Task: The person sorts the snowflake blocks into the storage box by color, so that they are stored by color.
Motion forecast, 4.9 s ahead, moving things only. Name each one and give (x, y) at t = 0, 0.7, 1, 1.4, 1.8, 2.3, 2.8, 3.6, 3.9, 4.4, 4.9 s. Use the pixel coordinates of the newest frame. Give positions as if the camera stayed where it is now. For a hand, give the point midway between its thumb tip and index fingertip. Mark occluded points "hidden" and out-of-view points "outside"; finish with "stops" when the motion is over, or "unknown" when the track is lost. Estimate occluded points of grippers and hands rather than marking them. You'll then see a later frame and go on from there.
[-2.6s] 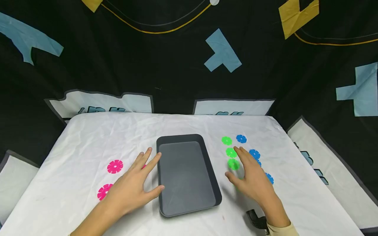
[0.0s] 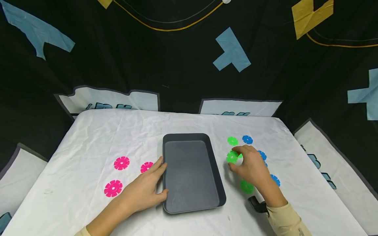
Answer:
green snowflake block: (232, 157) (215, 147) (207, 146) (196, 145) (188, 147) (179, 149) (172, 149) stops
right hand: (226, 157) (209, 148) (201, 146) (190, 145) (182, 147) (172, 148) (167, 148) (169, 146) (176, 142) (193, 141) (211, 143)

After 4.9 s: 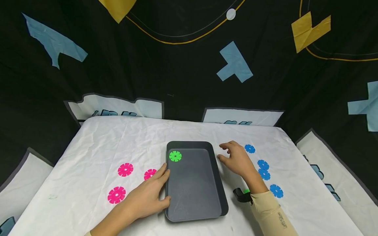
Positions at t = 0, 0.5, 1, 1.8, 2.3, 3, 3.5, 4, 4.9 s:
green snowflake block: (239, 161) (239, 161) (240, 162) (237, 162) (230, 157) (210, 156) (196, 160) (183, 165) (174, 169)
right hand: (214, 150) (229, 156) (235, 161) (232, 161) (226, 157) (206, 157) (192, 160) (179, 165) (172, 169)

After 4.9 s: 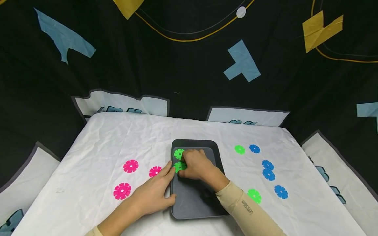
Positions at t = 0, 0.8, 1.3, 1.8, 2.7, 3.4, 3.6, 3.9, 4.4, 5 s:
green snowflake block: (255, 196) (255, 196) (255, 196) (255, 196) (254, 196) (254, 197) (254, 197) (251, 190) (238, 176) (215, 174)
right hand: (177, 168) (198, 159) (231, 167) (243, 184) (245, 195) (243, 197) (243, 197) (242, 189) (229, 177) (207, 175)

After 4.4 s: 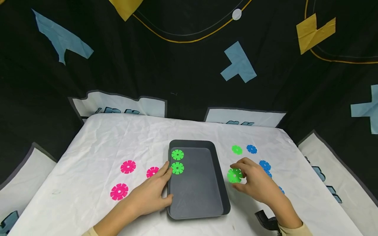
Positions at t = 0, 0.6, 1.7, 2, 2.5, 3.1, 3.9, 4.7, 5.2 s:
green snowflake block: (234, 176) (212, 173) (183, 183) (178, 186) stops
right hand: (226, 177) (204, 175) (176, 185) (171, 188) (178, 181) (200, 166) (229, 149) (230, 154) (229, 158)

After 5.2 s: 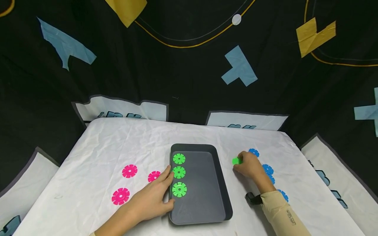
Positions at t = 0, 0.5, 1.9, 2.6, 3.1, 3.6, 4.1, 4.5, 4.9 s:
green snowflake block: (237, 161) (235, 165) (197, 192) (185, 210) (184, 213) stops
right hand: (231, 161) (230, 165) (190, 193) (180, 211) (181, 203) (206, 177) (222, 163) (233, 155) (246, 149)

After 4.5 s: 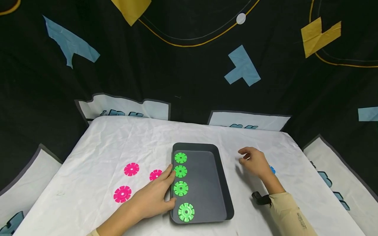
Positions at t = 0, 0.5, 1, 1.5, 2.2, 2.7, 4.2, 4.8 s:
blue snowflake block: (255, 152) (254, 151) (253, 153) (251, 153) (248, 156) (237, 152) (201, 151) (195, 159)
right hand: (235, 154) (248, 149) (250, 155) (248, 155) (243, 156) (232, 151) (196, 152) (190, 158)

